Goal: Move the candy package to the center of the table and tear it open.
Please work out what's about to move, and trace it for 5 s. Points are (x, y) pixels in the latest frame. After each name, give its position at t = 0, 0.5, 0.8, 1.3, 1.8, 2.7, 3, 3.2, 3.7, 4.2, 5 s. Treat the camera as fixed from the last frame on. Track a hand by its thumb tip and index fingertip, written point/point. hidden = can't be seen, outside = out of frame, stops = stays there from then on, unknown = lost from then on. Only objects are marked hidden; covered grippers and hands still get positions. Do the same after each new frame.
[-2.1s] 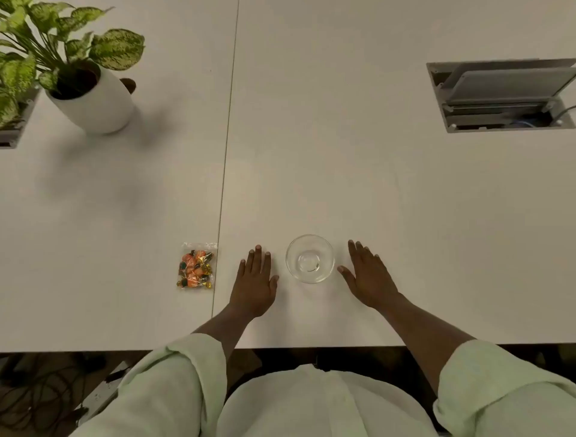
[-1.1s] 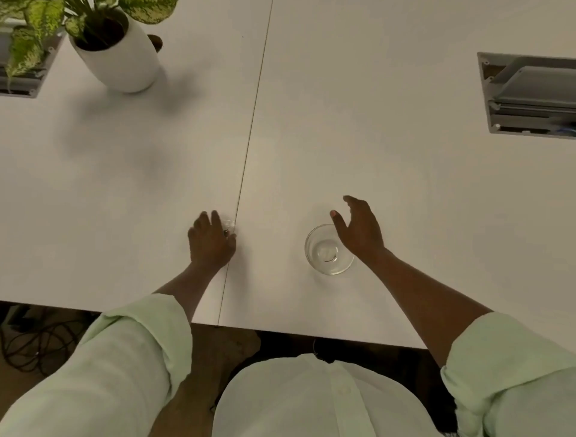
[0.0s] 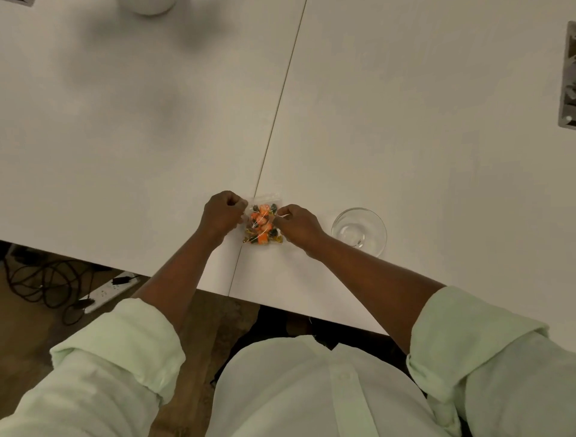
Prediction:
clear plastic candy bag: (263, 222) (290, 219) (312, 216) stops
left hand: (243, 204)/(241, 209) (278, 213)/(278, 218) (302, 227)/(301, 230) (299, 220)/(301, 226) (309, 226)/(308, 228) (308, 218)/(305, 223) (309, 219)/(307, 225) (308, 217)/(308, 224) (310, 217)/(307, 226) (303, 223)/(305, 227) (310, 216)/(310, 217)
right hand: (272, 216)/(277, 215) (295, 195)/(293, 217) (310, 210)/(316, 221) (315, 213)/(316, 222) (314, 213)/(314, 219) (318, 210)/(318, 218) (321, 214)/(317, 220) (312, 208)/(317, 219) (322, 217)/(317, 220) (322, 219)/(320, 222) (317, 206)/(323, 223)

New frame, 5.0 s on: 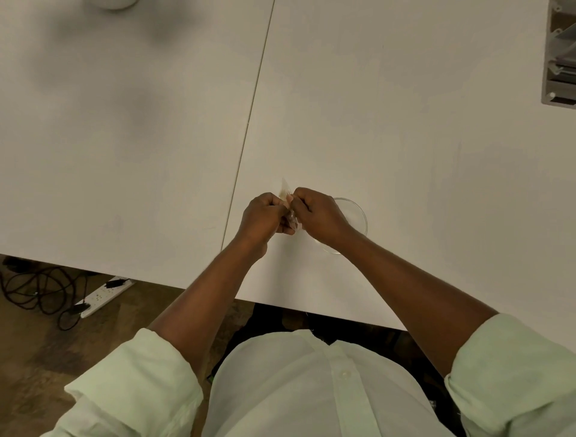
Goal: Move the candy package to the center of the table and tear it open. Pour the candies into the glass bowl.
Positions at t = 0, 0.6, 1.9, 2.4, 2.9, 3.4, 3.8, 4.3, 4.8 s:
clear plastic candy bag: (288, 205) (287, 203) (288, 205) (293, 211) (299, 218) (315, 237) (322, 235) (318, 236) (312, 239)
orange and gold wrapped candies: hidden (287, 202) (288, 204) (289, 211) (292, 228) (315, 239) (323, 236) stops
left hand: (286, 208)/(286, 209) (271, 203)/(269, 210) (275, 203)/(269, 196) (278, 203)/(275, 203) (284, 205)/(290, 220) (289, 233)/(294, 238) (293, 230)/(298, 238) (284, 232)/(288, 241) (279, 234)/(285, 242)
right hand: (293, 197)/(300, 215) (300, 192)/(307, 207) (302, 200)/(312, 212) (283, 227)/(289, 206) (310, 210)/(307, 225) (345, 220)/(336, 234) (350, 228)/(341, 238) (347, 230)/(336, 240) (340, 231)/(331, 241)

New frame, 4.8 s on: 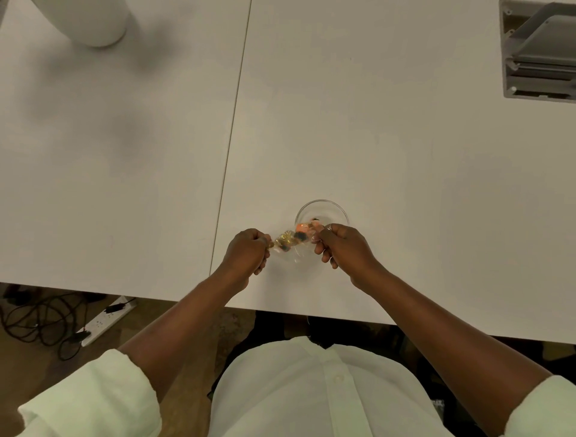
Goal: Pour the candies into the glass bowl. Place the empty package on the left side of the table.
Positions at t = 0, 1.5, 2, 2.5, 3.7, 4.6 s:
clear plastic candy bag: (295, 241) (292, 237) (295, 236) (295, 238) (254, 232) (170, 231)
orange and gold wrapped candies: (300, 234) (306, 227) (321, 220) stops
left hand: (264, 239)/(270, 247) (258, 233)/(266, 239) (262, 231)/(271, 236) (261, 229)/(269, 234) (224, 235)/(229, 236) (161, 244)/(160, 250)
right hand: (321, 231)/(313, 241) (318, 227)/(312, 239) (323, 228)/(316, 237) (321, 230)/(315, 241) (286, 222)/(278, 212) (205, 205)/(196, 206)

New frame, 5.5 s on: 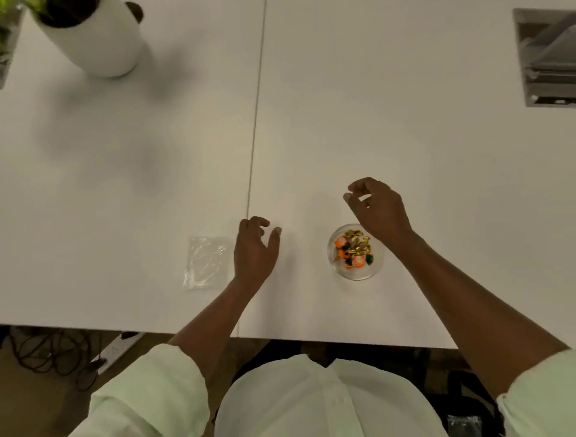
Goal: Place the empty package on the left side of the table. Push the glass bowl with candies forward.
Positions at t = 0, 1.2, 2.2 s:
small glass bowl: (356, 251) (368, 126) (358, 46)
orange and gold wrapped candies: (354, 250) (367, 128) (357, 50)
left hand: (276, 228)/(267, 226) (341, 120)/(338, 127) (336, 42)/(332, 57)
right hand: (348, 195)/(351, 191) (387, 128)/(383, 134) (377, 46)/(374, 59)

